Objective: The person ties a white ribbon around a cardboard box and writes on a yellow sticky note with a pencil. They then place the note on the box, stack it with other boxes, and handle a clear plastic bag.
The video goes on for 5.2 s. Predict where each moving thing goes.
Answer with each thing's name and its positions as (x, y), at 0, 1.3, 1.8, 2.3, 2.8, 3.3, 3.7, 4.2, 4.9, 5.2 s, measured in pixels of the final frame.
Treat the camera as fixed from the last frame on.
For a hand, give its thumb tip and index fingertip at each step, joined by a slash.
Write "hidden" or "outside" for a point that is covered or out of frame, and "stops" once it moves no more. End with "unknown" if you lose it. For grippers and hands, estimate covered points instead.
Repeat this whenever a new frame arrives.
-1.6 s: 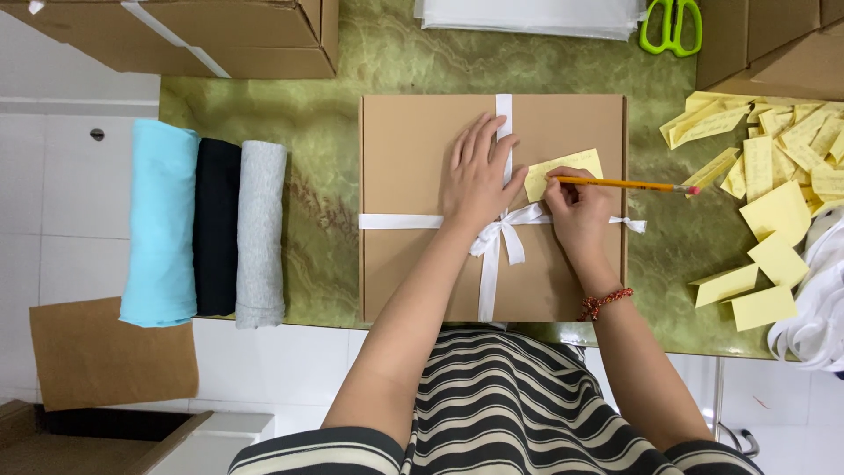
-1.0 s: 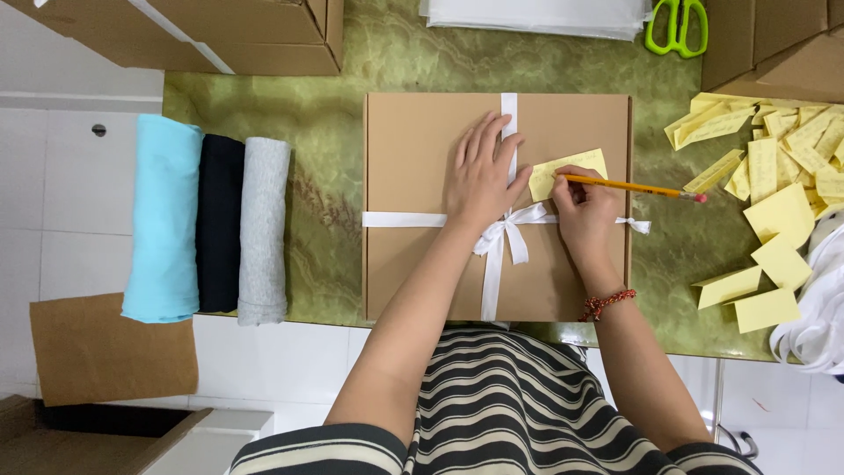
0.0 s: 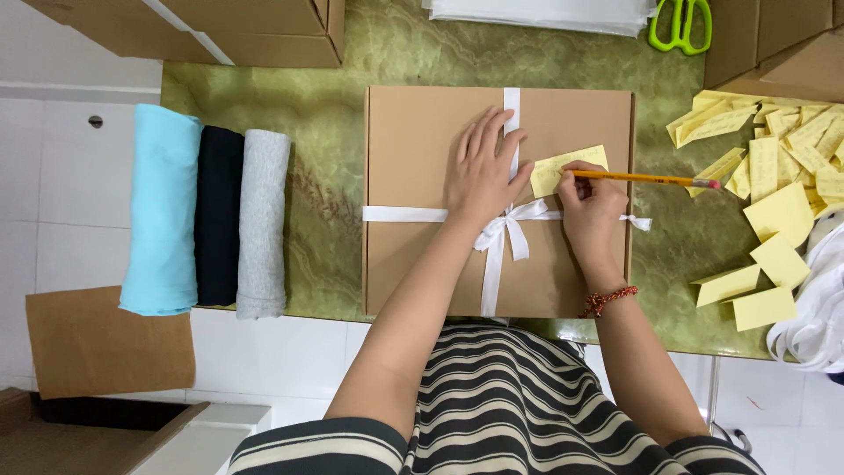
yellow pencil: (642, 178) (649, 180) (654, 177) (660, 175) (656, 183) (662, 180) (668, 174) (670, 173) stops
right hand: (568, 175)/(565, 170) (573, 172)/(570, 167) (576, 170)/(572, 164) (582, 173)/(577, 168) (585, 170)/(580, 165) (589, 169)/(585, 163) (591, 168)/(587, 162) (593, 167)/(591, 162) stops

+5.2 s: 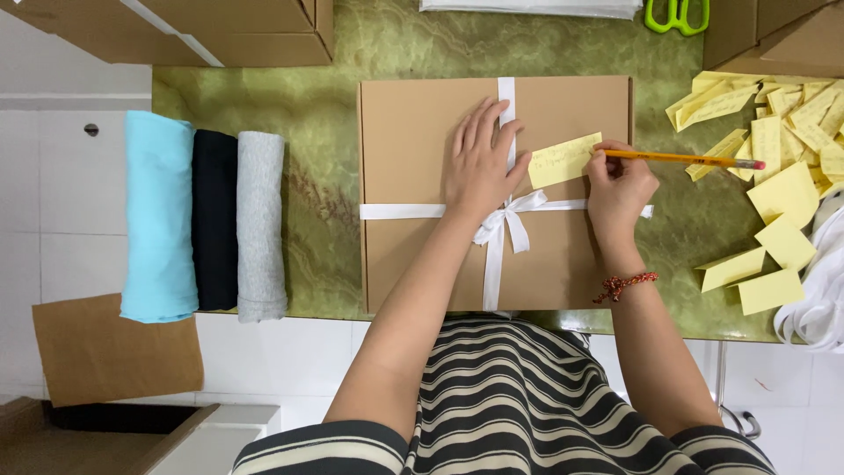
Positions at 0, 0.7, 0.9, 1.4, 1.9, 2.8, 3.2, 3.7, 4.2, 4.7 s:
yellow pencil: (678, 157) (705, 156) (778, 151) (704, 198) (702, 206) stops
yellow sticky note: (564, 160) (568, 160) (576, 158) (575, 161) (578, 162) (592, 142) (542, 168) (521, 174) (524, 177) (528, 180)
left hand: (527, 153)/(517, 126) (533, 155)/(523, 129) (539, 157)/(535, 144) (539, 178)/(531, 152) (538, 164)/(530, 159) (528, 150)/(504, 105) (514, 148)/(499, 111) (484, 183)/(480, 142) (497, 192)/(491, 177) (469, 191)/(464, 174)
right hand: (598, 155)/(595, 149) (609, 144)/(602, 147) (694, 156)/(682, 183) (670, 234)/(674, 244) (630, 145)/(634, 124) (624, 136)/(633, 127) (573, 158)/(576, 148) (548, 162)/(555, 152) (532, 166)/(564, 143) (604, 159)/(604, 145)

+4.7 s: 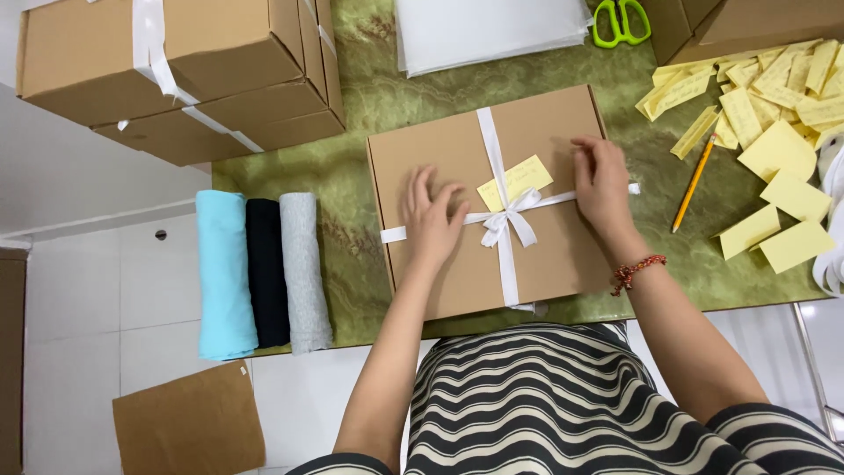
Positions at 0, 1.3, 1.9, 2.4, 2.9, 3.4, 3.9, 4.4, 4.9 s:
yellow sticky note: (514, 183) (517, 158) outside outside outside outside outside hidden hidden
cardboard box tied with white ribbon: (498, 202) (511, 189) (437, 29) outside outside outside stops
left hand: (467, 203)/(460, 191) (405, 248)/(384, 245) (207, 214)/(232, 173) outside (5, 93)/(7, 98) (88, 120)/(76, 92) (334, 191)/(332, 168) (463, 254)/(442, 223) (480, 258)/(456, 227)
right hand: (577, 154)/(573, 142) (648, 218)/(632, 206) (679, 79)/(635, 48) outside outside (271, 0)/outside (451, 211)/(462, 178) (564, 224)/(574, 195) (565, 213)/(572, 183)

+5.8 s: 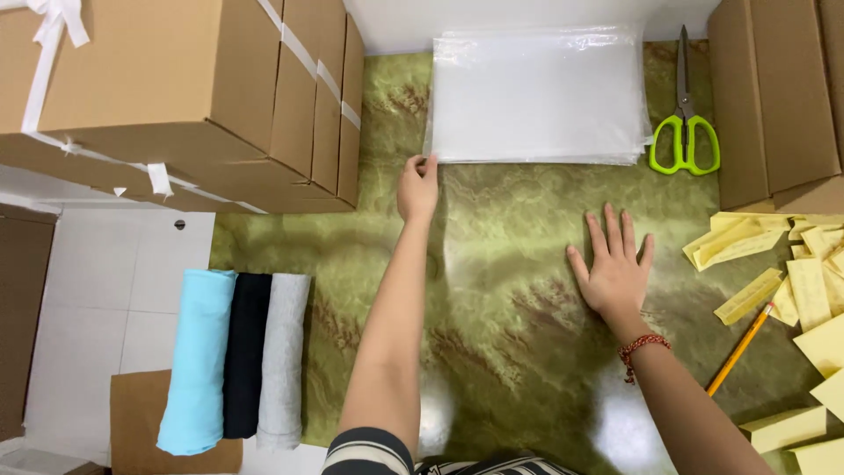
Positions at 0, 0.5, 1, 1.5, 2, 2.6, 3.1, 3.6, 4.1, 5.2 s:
clear plastic bag: (538, 96) (542, 108) (523, 241) (524, 339) (506, 234) (493, 204) (506, 210) (528, 221) (531, 224) (530, 228)
left hand: (436, 156)/(425, 160) (457, 182)/(452, 185) (466, 318)/(463, 316) (446, 313)/(449, 326) (421, 163)/(431, 169) (461, 279)/(443, 242) (569, 377)/(577, 356) (580, 366)/(593, 352) (614, 357)/(619, 353) (593, 354)/(592, 356)
right hand: (569, 245)/(588, 214) (573, 245)/(591, 212) (585, 310)/(602, 281) (582, 334)/(592, 309) (560, 337)/(574, 320) (646, 297)/(664, 286) (608, 323)/(613, 318) (630, 366)/(626, 373) (635, 368)/(630, 370) (628, 360)/(625, 375)

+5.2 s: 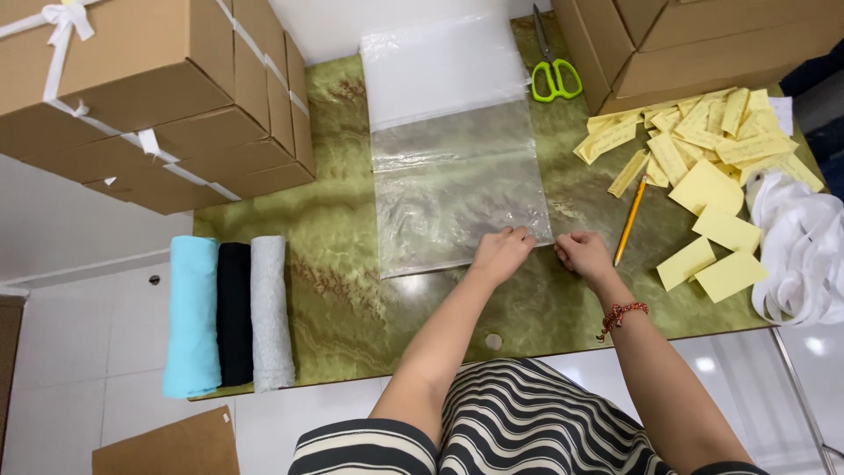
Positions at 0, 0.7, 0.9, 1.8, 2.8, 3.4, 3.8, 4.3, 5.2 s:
clear plastic bag: (456, 158) (448, 145) (451, 146) (455, 147) (458, 140) (461, 149) (462, 152) (462, 156) (461, 159)
left hand: (527, 243)/(527, 247) (399, 257)/(399, 258) (398, 257)/(398, 259) (425, 257)/(419, 252) (437, 231)/(448, 211) (424, 275)/(425, 263) (434, 273)/(432, 266) (435, 283)/(432, 278) (431, 284)/(427, 280)
right hand: (555, 242)/(556, 255) (568, 211)/(565, 219) (565, 218)/(564, 227) (559, 226)/(562, 239) (463, 223)/(471, 202) (476, 258)/(484, 261) (447, 269)/(447, 265) (446, 272)/(448, 267) (457, 282)/(457, 260)

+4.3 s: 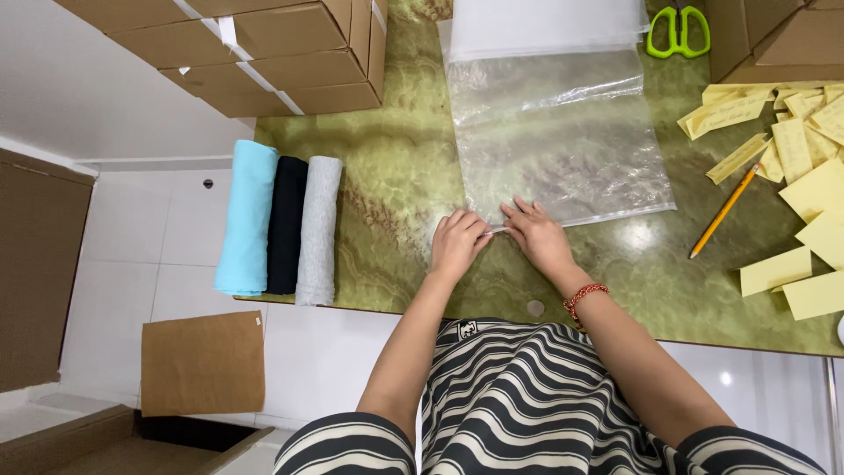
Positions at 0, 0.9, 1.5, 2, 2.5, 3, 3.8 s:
clear plastic bag: (551, 106) (549, 109) (542, 114) (545, 109) (538, 107) (556, 86) (548, 95)
left hand: (489, 238)/(487, 233) (484, 239)/(481, 234) (488, 232)/(485, 225) (497, 207)/(513, 187) (493, 197)/(507, 169) (497, 201)/(523, 175) (476, 229)/(530, 192)
right hand: (503, 229)/(506, 225) (513, 242)/(518, 219) (588, 233)/(606, 201) (543, 222)/(546, 212) (506, 153)/(525, 99) (506, 158)/(521, 96) (522, 213)/(524, 174)

